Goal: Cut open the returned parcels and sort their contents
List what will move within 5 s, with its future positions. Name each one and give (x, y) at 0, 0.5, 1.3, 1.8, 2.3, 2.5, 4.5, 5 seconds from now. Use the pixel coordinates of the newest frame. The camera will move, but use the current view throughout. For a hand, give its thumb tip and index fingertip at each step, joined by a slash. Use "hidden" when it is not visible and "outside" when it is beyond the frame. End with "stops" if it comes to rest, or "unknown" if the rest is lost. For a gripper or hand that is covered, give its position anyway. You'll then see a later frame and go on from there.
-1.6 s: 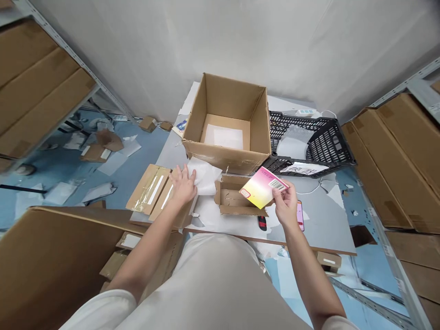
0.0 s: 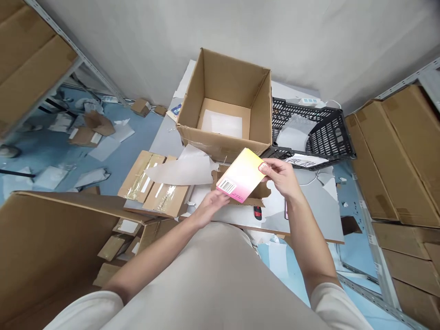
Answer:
pink and yellow booklet: (242, 175) (246, 177) (241, 177) (239, 163) (224, 130) stops
white foam wrapping sheet: (181, 171) (181, 171) (181, 171) (181, 171) (184, 178) (193, 177) hidden (295, 264)
left hand: (221, 193)/(235, 188) (226, 188)/(230, 186) (227, 194)/(233, 192) (217, 193)/(221, 186) (181, 200)/(187, 189) (191, 196)/(196, 188) unknown
right hand: (261, 169)/(258, 163) (270, 163)/(263, 158) (263, 160)/(257, 159) (254, 149)/(253, 143) (260, 130)/(266, 121) (281, 153)/(285, 145) outside outside

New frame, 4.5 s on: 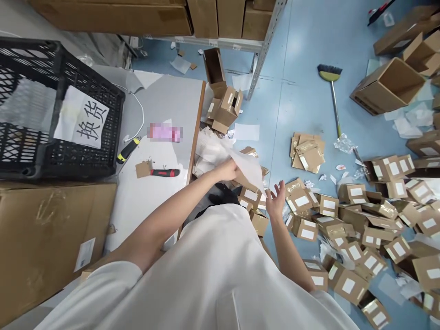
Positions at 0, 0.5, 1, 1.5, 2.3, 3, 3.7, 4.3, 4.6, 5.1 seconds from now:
taped cardboard parcel with white labels: (127, 291) (127, 291) (130, 279) (148, 250) (145, 210) (150, 210) (155, 209) (146, 211) (149, 210) (154, 205)
right hand: (267, 190)/(282, 180) (253, 154)/(259, 140) (104, 258)/(91, 250) (94, 260)/(99, 253) (142, 215)/(136, 201) (121, 200)/(135, 198) (157, 202)/(145, 196) (135, 205)/(141, 203) (115, 205)/(136, 202) (149, 197)/(141, 190)

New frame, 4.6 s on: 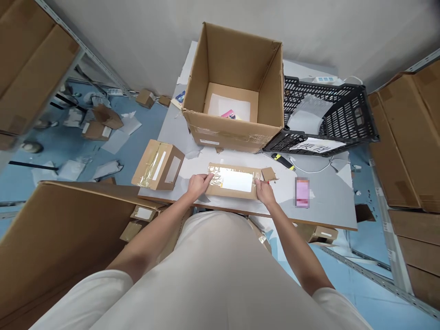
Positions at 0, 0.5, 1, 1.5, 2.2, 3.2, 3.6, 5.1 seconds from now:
red and black utility knife: (267, 188) (267, 188) (267, 188) (267, 188) (267, 188) (266, 188) (268, 192) (227, 171)
left hand: (213, 174)/(209, 185) (208, 192)/(209, 183) (210, 181)/(211, 183) (210, 175)/(210, 180) (212, 194)/(212, 190) (211, 170)/(209, 175) (221, 187)/(218, 175) (221, 187)/(224, 182)
right hand: (257, 179)/(254, 187) (256, 195)/(258, 184) (256, 187)/(254, 189) (256, 181)/(251, 187) (250, 201)/(249, 192) (261, 191)/(269, 187) (269, 201)/(270, 196) (240, 175)/(224, 171)

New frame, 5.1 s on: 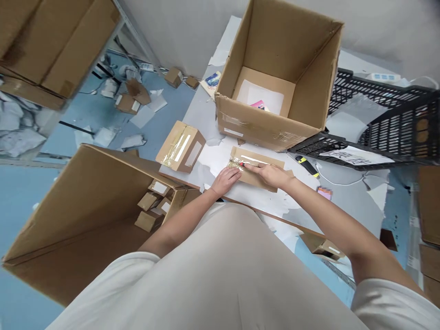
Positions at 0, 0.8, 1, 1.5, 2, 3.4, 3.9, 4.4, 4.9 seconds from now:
red and black utility knife: (249, 166) (261, 174) (286, 180) (320, 193) (306, 197) (280, 185) (279, 201) (303, 181) (300, 185)
left hand: (239, 180)/(242, 176) (237, 180)/(242, 177) (237, 180)/(242, 177) (245, 185)/(246, 170) (247, 186)/(253, 157) (235, 182)/(236, 166) (243, 149)/(245, 143) (238, 172)/(234, 153) (246, 184)/(248, 155)
right hand: (262, 172)/(245, 165) (279, 179)/(259, 170) (300, 187)/(279, 177) (311, 203)/(311, 188) (294, 207)/(296, 192) (271, 188)/(269, 184) (270, 202)/(268, 198) (288, 187)/(288, 183) (286, 199)/(289, 186)

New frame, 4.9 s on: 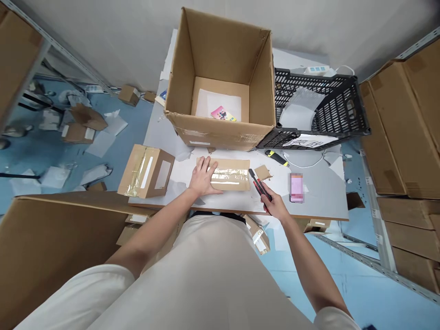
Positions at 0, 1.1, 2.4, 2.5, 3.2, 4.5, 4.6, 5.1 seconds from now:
taped cardboard parcel with white labels: (228, 175) (226, 175) (227, 186) (227, 186) (230, 182) stops
red and black utility knife: (260, 186) (273, 191) (256, 196) (255, 196) (265, 174) (218, 181) (220, 181) (228, 183)
left hand: (222, 192)/(217, 163) (217, 192)/(207, 160) (204, 205)/(205, 193) (205, 204)/(206, 194) (206, 183)/(203, 176) (216, 197)/(222, 191) stops
right hand: (261, 197)/(262, 183) (270, 200)/(271, 195) unknown

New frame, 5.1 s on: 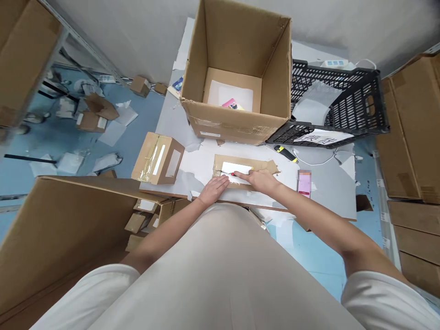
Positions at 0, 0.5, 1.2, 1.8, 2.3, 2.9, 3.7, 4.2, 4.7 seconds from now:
red and black utility knife: (237, 174) (254, 178) (258, 177) (292, 189) (279, 189) (283, 202) (262, 179) (270, 175) (270, 186)
left hand: (224, 188)/(231, 183) (225, 189)/(230, 183) (224, 188)/(230, 183) (230, 189)/(233, 181) (240, 189)/(241, 161) unknown
right hand: (251, 178)/(234, 172) (268, 182)/(249, 176) (273, 180)/(255, 174) (297, 199)/(293, 184) (281, 199)/(280, 184) (287, 213)/(282, 198) (261, 185)/(260, 178) (268, 175)/(266, 174) (271, 190)/(273, 179)

